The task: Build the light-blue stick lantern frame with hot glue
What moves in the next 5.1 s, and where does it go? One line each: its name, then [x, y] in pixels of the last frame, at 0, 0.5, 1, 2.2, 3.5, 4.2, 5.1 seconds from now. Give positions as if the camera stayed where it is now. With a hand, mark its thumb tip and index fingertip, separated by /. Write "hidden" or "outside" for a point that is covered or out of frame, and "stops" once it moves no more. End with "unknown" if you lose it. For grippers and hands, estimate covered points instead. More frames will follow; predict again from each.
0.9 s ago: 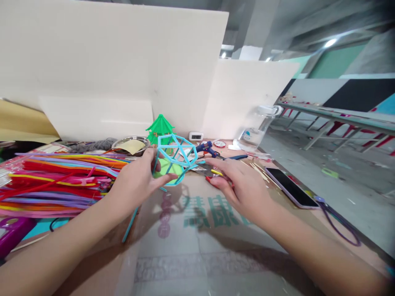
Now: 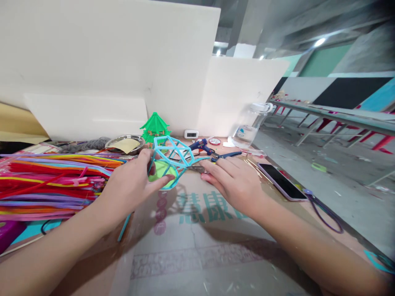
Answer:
light-blue stick lantern frame with green base: [171, 163] [171, 162] [175, 161] [175, 161] [180, 177] [180, 180] [181, 191]
pink thread snips: [202, 169] [203, 167] [203, 170] [199, 174] [200, 176] [200, 177] [201, 187]
left hand: [170, 174]/[152, 165] [170, 171]/[153, 165] [171, 175]/[155, 166] [168, 180]/[163, 165] [173, 181]/[174, 164] [174, 183]/[173, 166] [175, 192]/[182, 171]
right hand: [202, 177]/[202, 166] [206, 176]/[205, 161] [204, 179]/[203, 168] [200, 182]/[201, 172] [203, 185]/[200, 169] [203, 185]/[199, 172] [207, 192]/[199, 178]

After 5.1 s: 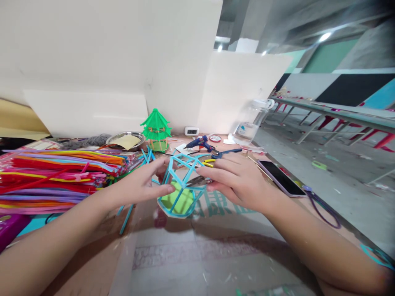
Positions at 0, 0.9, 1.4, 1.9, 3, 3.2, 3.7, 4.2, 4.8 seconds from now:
light-blue stick lantern frame with green base: [181, 186] [182, 190] [182, 190] [183, 191] [182, 197] stops
pink thread snips: [201, 182] [202, 184] [202, 184] [205, 186] [200, 191] [203, 187] stops
left hand: [175, 187]/[182, 166] [175, 190]/[182, 169] [174, 191]/[183, 169] [174, 191]/[182, 172] [175, 195]/[186, 172] [174, 193]/[183, 169] stops
right hand: [207, 186]/[199, 173] [205, 188]/[196, 176] [205, 188]/[198, 178] [210, 193]/[199, 175] [206, 194]/[196, 183] [210, 192]/[198, 177] [207, 192]/[197, 180] [207, 191]/[194, 180] [209, 192]/[198, 178]

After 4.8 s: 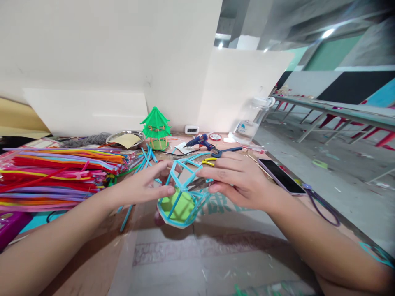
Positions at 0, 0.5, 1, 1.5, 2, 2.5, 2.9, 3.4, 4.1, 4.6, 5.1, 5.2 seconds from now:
light-blue stick lantern frame with green base: [181, 193] [182, 194] [182, 187] [181, 179] [181, 180] [177, 172] stops
pink thread snips: [204, 185] [201, 187] [205, 170] [200, 174] [200, 176] [201, 167] [201, 165] stops
left hand: [173, 189]/[182, 165] [176, 190]/[186, 168] [175, 184]/[182, 166] [176, 179]/[178, 160] [177, 179]/[178, 161] [176, 170]/[171, 156] [175, 168]/[170, 156] stops
right hand: [209, 189]/[198, 175] [205, 191]/[196, 178] [208, 176]/[200, 165] [206, 181]/[198, 168] [205, 180]/[198, 170] [204, 173]/[201, 162] [205, 172]/[202, 160] stops

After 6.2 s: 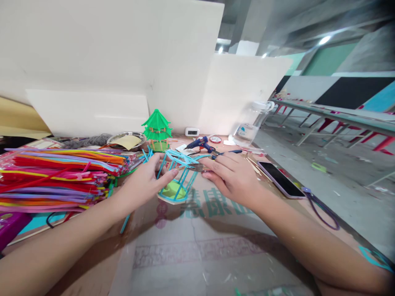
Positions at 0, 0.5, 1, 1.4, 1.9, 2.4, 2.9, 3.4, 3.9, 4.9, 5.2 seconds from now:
light-blue stick lantern frame with green base: [178, 177] [176, 179] [174, 167] [176, 166] [177, 167] [179, 176] [179, 177] [176, 176] [171, 183] [185, 178] [185, 178]
pink thread snips: [201, 168] [202, 167] [204, 164] [198, 172] hidden hidden hidden [202, 177] stops
short light-blue stick: hidden hidden hidden hidden hidden [197, 157] [197, 157] [197, 157] [197, 157] [200, 145] [187, 155]
left hand: [178, 169]/[171, 161] [177, 170]/[173, 162] [170, 169]/[168, 160] [171, 174]/[161, 151] [172, 169]/[173, 165] [173, 175]/[176, 175] [170, 171]/[166, 170] [172, 177]/[171, 177] [165, 170]/[159, 174] [148, 142]/[147, 148] [180, 151]/[182, 153]
right hand: [204, 175]/[202, 164] [205, 174]/[200, 165] [205, 161]/[202, 159] [198, 168]/[198, 171] [194, 171]/[191, 167] [191, 174]/[189, 175] [194, 175]/[193, 178] [208, 158]/[204, 161] [213, 158]/[208, 156] [205, 145]/[203, 145] [194, 157]/[192, 156]

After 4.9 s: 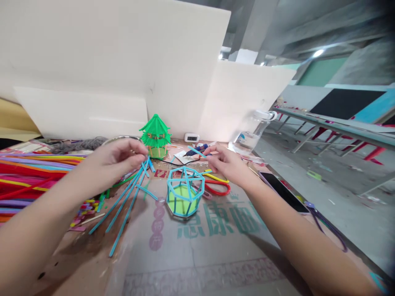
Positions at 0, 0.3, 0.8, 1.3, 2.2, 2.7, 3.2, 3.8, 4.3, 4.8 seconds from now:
short light-blue stick: [201, 154] [187, 165] [190, 171] [187, 175] [192, 169] [193, 156] [218, 162] [189, 171] [184, 155] [178, 152]
left hand: [144, 154]/[144, 159] [180, 164]/[181, 165] [173, 166]/[180, 167] [172, 168]/[173, 169] [177, 165]/[178, 164] [174, 158]/[172, 155] [188, 169]/[189, 163] [187, 175]/[192, 167] [181, 167]/[184, 162] [172, 161]/[178, 166]
right hand: [207, 156]/[204, 155] [196, 170]/[193, 169] [199, 178]/[194, 176] [200, 187]/[195, 181] [205, 171]/[205, 172] [209, 164]/[212, 151] [208, 166]/[200, 174] [198, 180]/[189, 171] [218, 175]/[214, 172] [215, 182]/[203, 167]

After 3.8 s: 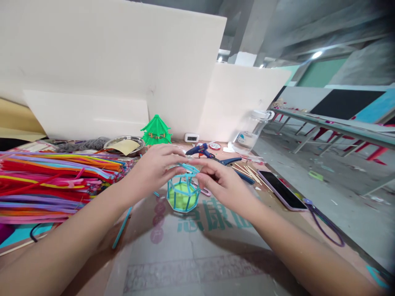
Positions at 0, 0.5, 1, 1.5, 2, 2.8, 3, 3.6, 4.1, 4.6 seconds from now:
red-handled scissors: [212, 183] [212, 183] [213, 180] [227, 152] [214, 170] [217, 172] [217, 172] [219, 174] [215, 176] hidden
short light-blue stick: [189, 168] [185, 152] [179, 148] [176, 142] [191, 159] [194, 160] [195, 159] [179, 152] [181, 159] [192, 169]
left hand: [186, 170]/[191, 164] [180, 162]/[184, 158] [172, 156]/[178, 161] [175, 145]/[183, 152] [181, 154]/[177, 169] [183, 159]/[175, 176] [183, 157]/[180, 171] [173, 151]/[178, 151] [174, 158]/[181, 155] [191, 173]/[201, 161]
right hand: [196, 175]/[188, 167] [217, 172]/[213, 170] [214, 180]/[202, 165] [217, 162]/[213, 146] [199, 183]/[204, 158] [198, 184]/[202, 159] [199, 181]/[203, 159] [218, 175]/[212, 168] [214, 173]/[207, 167] [197, 179]/[192, 175]

